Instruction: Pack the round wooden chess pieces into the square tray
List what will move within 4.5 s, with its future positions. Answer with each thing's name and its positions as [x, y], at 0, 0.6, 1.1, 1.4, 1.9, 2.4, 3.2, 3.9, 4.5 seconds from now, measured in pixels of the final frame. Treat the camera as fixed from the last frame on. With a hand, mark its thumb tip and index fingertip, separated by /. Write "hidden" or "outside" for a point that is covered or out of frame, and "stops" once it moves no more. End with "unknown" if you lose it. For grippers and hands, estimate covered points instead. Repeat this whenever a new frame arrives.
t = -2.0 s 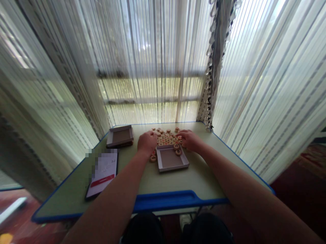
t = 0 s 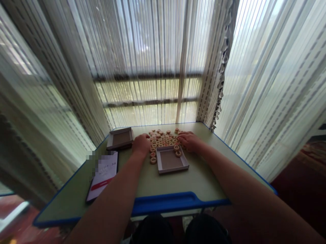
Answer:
left hand: [147, 141]/[149, 138] [138, 136]/[143, 129] [151, 140]/[154, 136] [148, 142]/[153, 137] [150, 141]/[154, 140] [154, 143]/[158, 141] [157, 142]/[157, 143] [164, 148]/[161, 142] [164, 149]/[163, 147]
right hand: [179, 138]/[177, 138] [179, 136]/[177, 136] [174, 139]/[170, 137] [173, 140]/[169, 139] [174, 140]/[170, 139] [177, 138]/[175, 137] [158, 130]/[158, 129] [193, 127]/[191, 125] [175, 152]/[171, 151]

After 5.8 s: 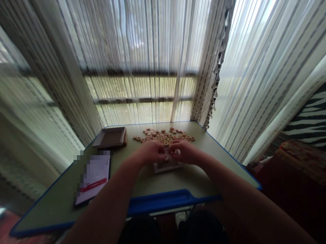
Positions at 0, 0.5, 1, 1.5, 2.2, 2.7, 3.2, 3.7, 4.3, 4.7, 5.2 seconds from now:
round wooden chess piece: [167, 159] [172, 159] [173, 157] [175, 157] [176, 157] stops
left hand: [165, 158]/[163, 158] [174, 161]/[169, 160] [174, 160]/[169, 161] [175, 160]/[171, 160] [176, 159]/[173, 161] [175, 159]/[172, 160] [175, 159]/[173, 161] [161, 143]/[160, 143] [151, 139]/[153, 140] [144, 142]/[147, 139] [142, 144]/[146, 140]
right hand: [173, 155]/[170, 154] [177, 144]/[177, 147] [181, 141]/[182, 145] [184, 133]/[184, 137] [183, 134]/[184, 137] [182, 135]/[183, 139] [182, 136]/[183, 139] [175, 140]/[172, 142] [174, 140]/[173, 145] [176, 138]/[173, 140] [176, 139]/[173, 141]

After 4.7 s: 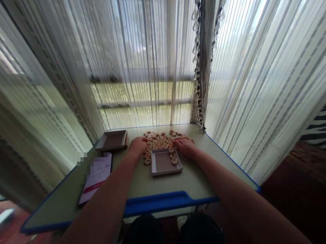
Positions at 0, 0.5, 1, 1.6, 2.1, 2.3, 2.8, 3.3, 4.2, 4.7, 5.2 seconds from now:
left hand: [144, 144]/[147, 141] [142, 146]/[147, 142] [154, 138]/[154, 139] [158, 138]/[159, 136] [151, 140]/[151, 140] [149, 140]/[150, 139] [147, 140]/[148, 140] [152, 140]/[149, 142] [156, 137]/[155, 133] [159, 137]/[160, 135] [161, 141]/[161, 138]
right hand: [175, 141]/[173, 142] [175, 141]/[173, 143] [176, 139]/[173, 143] [168, 136]/[166, 135] [171, 137]/[170, 137] [170, 138]/[169, 137] [170, 139]/[170, 139] [171, 139]/[171, 139] [165, 137]/[163, 132] [162, 135]/[163, 131] [163, 138]/[163, 136]

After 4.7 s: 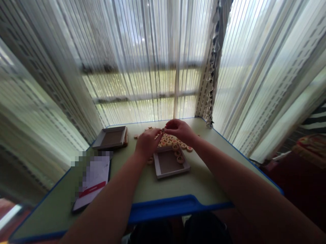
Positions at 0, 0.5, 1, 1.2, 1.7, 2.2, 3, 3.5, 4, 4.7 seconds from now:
round wooden chess piece: [164, 130] [164, 133] [162, 134] [162, 134] [166, 141] [169, 146] [178, 150] [179, 153] stops
left hand: [162, 134]/[162, 131] [164, 139]/[164, 135] [164, 139]/[163, 133] [164, 138]/[163, 132] [168, 144]/[168, 140] [171, 147]/[167, 146] [180, 155]/[178, 151] [180, 157]/[175, 154] stops
right hand: [165, 132]/[167, 127] [166, 135]/[167, 132] [165, 136]/[165, 134] [165, 136]/[165, 133] [175, 125]/[174, 122] [190, 126]/[188, 121] [189, 127]/[188, 121] [186, 129]/[183, 128] [186, 128]/[184, 133] [184, 130]/[184, 136]

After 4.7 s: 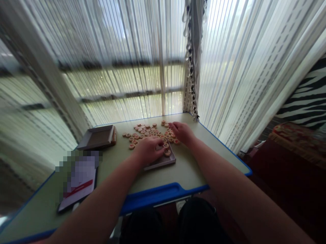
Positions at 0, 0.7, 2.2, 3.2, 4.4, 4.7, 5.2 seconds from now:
right hand: [170, 124]/[171, 130] [170, 124]/[170, 130] [167, 138]/[164, 138] [166, 140]/[166, 139] stops

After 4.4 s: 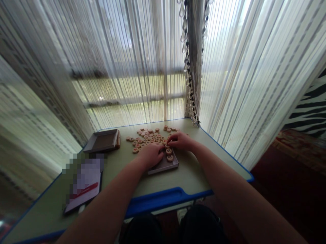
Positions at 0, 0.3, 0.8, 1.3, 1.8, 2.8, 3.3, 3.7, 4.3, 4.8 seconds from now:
left hand: [163, 152]/[165, 150] [164, 152]/[166, 149] [164, 152]/[166, 150] [167, 154]/[166, 151] [167, 154]/[166, 151] [165, 155]/[165, 152] [169, 155]/[166, 152] [161, 146]/[161, 148] [154, 139]/[155, 141] [156, 141]/[156, 143]
right hand: [169, 145]/[167, 144] [170, 144]/[168, 144] [169, 145]/[169, 144] [169, 145]/[168, 144] [169, 145]/[168, 144] [169, 144]/[169, 144] [169, 143]/[168, 144] [170, 137]/[170, 139] [183, 133]/[185, 130] [177, 135]/[180, 134]

